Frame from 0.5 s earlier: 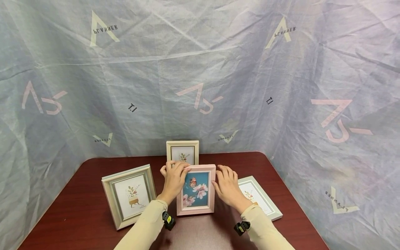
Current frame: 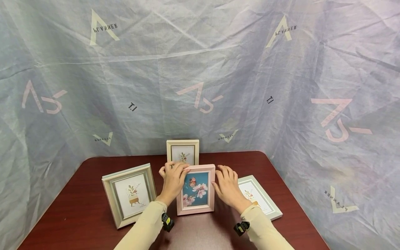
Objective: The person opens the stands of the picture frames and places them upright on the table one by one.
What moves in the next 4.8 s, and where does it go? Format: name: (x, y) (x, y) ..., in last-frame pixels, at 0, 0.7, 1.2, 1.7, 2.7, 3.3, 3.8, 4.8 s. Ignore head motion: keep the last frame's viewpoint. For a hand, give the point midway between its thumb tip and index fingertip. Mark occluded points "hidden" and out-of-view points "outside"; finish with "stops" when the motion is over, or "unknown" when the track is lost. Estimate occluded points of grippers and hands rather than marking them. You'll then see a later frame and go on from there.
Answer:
pale blue picture frame with plant print: (253, 199) (253, 199) (253, 199) (253, 199) (253, 199) (253, 199) (253, 199) (259, 193)
left hand: (189, 169) (188, 170) (188, 168) (198, 174) (220, 206) (222, 215) (222, 216) (219, 208)
right hand: (214, 178) (214, 179) (218, 179) (233, 176) (252, 180) (256, 185) (257, 185) (262, 174)

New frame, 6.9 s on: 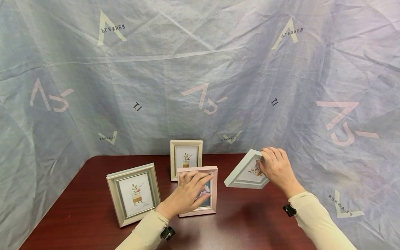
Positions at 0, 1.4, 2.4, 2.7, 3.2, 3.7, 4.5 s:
pale blue picture frame with plant print: (256, 171) (254, 183) (252, 179) (251, 179) (249, 175) (246, 172) (237, 171)
left hand: (213, 186) (199, 180) (202, 180) (202, 180) (201, 178) (201, 170) (203, 163)
right hand: (262, 156) (255, 167) (258, 174) (262, 173) (263, 174) (265, 174) (254, 171)

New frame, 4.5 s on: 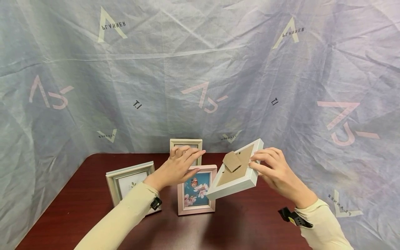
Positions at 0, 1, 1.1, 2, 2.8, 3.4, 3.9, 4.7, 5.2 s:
pale blue picture frame with plant print: (237, 170) (219, 179) (217, 181) (218, 180) (219, 180) (219, 179) (225, 170) (242, 161) (247, 165)
left hand: (203, 162) (215, 168) (215, 170) (208, 164) (209, 164) (210, 165) (206, 161) (197, 157) (199, 156)
right hand: (254, 171) (236, 177) (234, 179) (233, 177) (235, 178) (235, 178) (239, 169) (253, 155) (255, 157)

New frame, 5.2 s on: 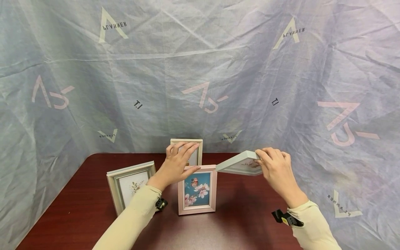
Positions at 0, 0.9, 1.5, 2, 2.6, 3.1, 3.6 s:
pale blue picture frame with plant print: (248, 165) (248, 173) (246, 182) (243, 189) (240, 197) (238, 199) (239, 200)
left hand: (200, 156) (214, 165) (222, 171) (224, 174) (225, 180) (225, 183) (226, 183)
right hand: (256, 157) (263, 161) (266, 169) (263, 174) (260, 184) (259, 187) (260, 188)

